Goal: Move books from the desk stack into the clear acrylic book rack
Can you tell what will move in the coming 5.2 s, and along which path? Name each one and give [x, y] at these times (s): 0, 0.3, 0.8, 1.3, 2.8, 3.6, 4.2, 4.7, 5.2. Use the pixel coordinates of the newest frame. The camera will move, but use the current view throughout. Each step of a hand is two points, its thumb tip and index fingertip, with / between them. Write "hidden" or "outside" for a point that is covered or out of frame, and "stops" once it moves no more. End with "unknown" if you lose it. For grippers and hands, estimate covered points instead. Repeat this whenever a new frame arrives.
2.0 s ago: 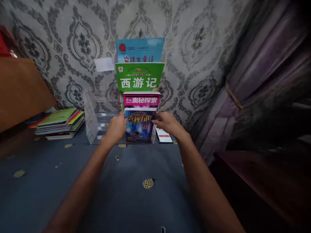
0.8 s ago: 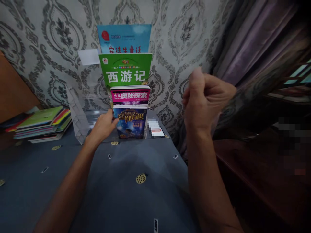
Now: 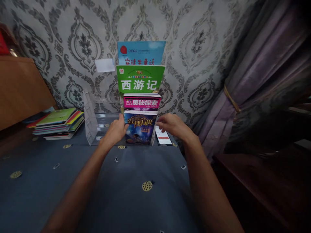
left hand: [127, 125]/[125, 120] [127, 124]/[125, 120] [126, 124]/[125, 119] [126, 124]/[124, 119] [99, 116]/[102, 114] [65, 120]/[62, 120] [66, 123]/[63, 124] [62, 121]/[60, 123] [59, 125]/[57, 126]

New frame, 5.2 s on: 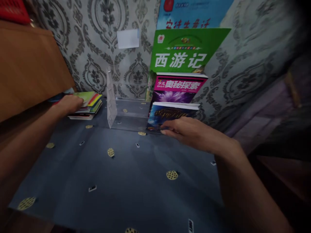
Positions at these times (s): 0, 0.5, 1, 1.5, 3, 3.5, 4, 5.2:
light green paperback with a girl on the cover: [82, 98] [74, 101] [73, 116] [83, 149] [167, 175] [165, 173] [165, 170] [165, 173]
left hand: [81, 106]/[79, 107] [76, 109]/[82, 103] [82, 124]/[84, 116] [107, 147]/[99, 148] [132, 160]/[131, 157] [128, 154]/[133, 147] [134, 158]/[134, 151] [127, 149]/[136, 146]
right hand: [161, 131]/[160, 133] [154, 143]/[154, 143] [148, 172]/[143, 173] [147, 173]/[142, 173] [140, 179]/[135, 171] [133, 170]/[128, 162] [138, 165]/[138, 148] [135, 195]/[122, 193]

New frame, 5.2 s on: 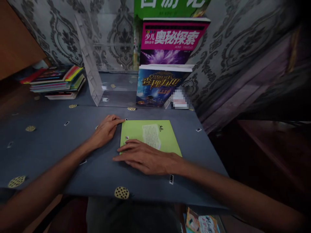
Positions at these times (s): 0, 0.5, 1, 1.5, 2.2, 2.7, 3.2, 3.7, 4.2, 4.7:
light green paperback with a girl on the cover: [150, 138] [147, 138] [147, 139] [150, 139] [150, 138] [149, 139] [156, 118] [145, 132] [139, 139] [140, 141]
left hand: [117, 124]/[126, 121] [117, 124]/[126, 121] [120, 125]/[126, 121] [176, 165]/[180, 152] [157, 157]/[158, 138] [150, 151]/[174, 146] [144, 116]/[152, 108] [136, 106]/[134, 100] [129, 125]/[126, 114] [126, 124]/[130, 115]
right hand: [124, 162]/[112, 161] [125, 136]/[117, 134] [162, 126]/[154, 120] [174, 117]/[162, 116] [168, 123]/[159, 118] [171, 121]/[160, 119] [184, 116]/[169, 124] [164, 130]/[154, 131] [151, 137]/[149, 128] [150, 136]/[150, 123]

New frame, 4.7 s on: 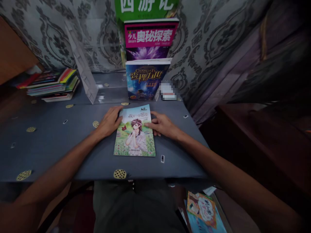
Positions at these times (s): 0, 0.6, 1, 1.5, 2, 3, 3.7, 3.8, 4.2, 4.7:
light green paperback with a girl on the cover: [135, 131] [137, 131] [137, 131] [137, 131] [135, 131] [134, 133] [124, 128] [124, 129] [123, 130] [125, 128]
left hand: [121, 116]/[124, 109] [121, 117]/[123, 105] [122, 117]/[123, 107] [122, 117]/[124, 109] [127, 118]/[129, 111] [155, 163]/[164, 157] [121, 148]/[123, 139] [121, 148]/[123, 139] [107, 134]/[111, 125] [100, 129]/[106, 121]
right hand: [142, 125]/[142, 114] [121, 122]/[118, 117] [145, 113]/[140, 106] [149, 106]/[144, 103] [149, 106]/[143, 103] [148, 103]/[143, 104] [139, 114]/[135, 110] [139, 116]/[135, 110] [132, 137]/[128, 131] [106, 161]/[98, 161]

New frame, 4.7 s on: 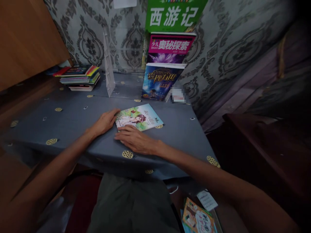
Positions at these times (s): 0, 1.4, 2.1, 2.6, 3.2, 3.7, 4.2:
light green paperback with a girl on the cover: [138, 118] [140, 114] [142, 118] [141, 120] [154, 102] stops
left hand: [116, 116]/[121, 112] [133, 126]/[139, 124] [143, 118]/[141, 119] [141, 103]/[137, 108] [147, 90]/[145, 95] [152, 108]/[151, 103] [153, 110]/[152, 103]
right hand: [120, 141]/[113, 140] [166, 114]/[161, 114] [163, 113]/[162, 107] [155, 110]/[156, 109] [171, 84]/[163, 85] [163, 100]/[159, 98] [159, 103]/[161, 99]

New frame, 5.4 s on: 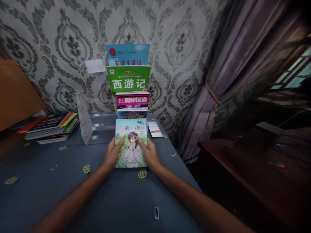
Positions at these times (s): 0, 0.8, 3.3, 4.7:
light green paperback with a girl on the cover: [131, 143] [133, 127] [133, 119] [134, 124]
left hand: [126, 138]/[125, 136] [127, 125]/[126, 123] [123, 118]/[120, 122] [123, 122]/[119, 122]
right hand: [138, 139]/[137, 136] [140, 125]/[138, 123] [140, 119]/[142, 122] [145, 120]/[145, 121]

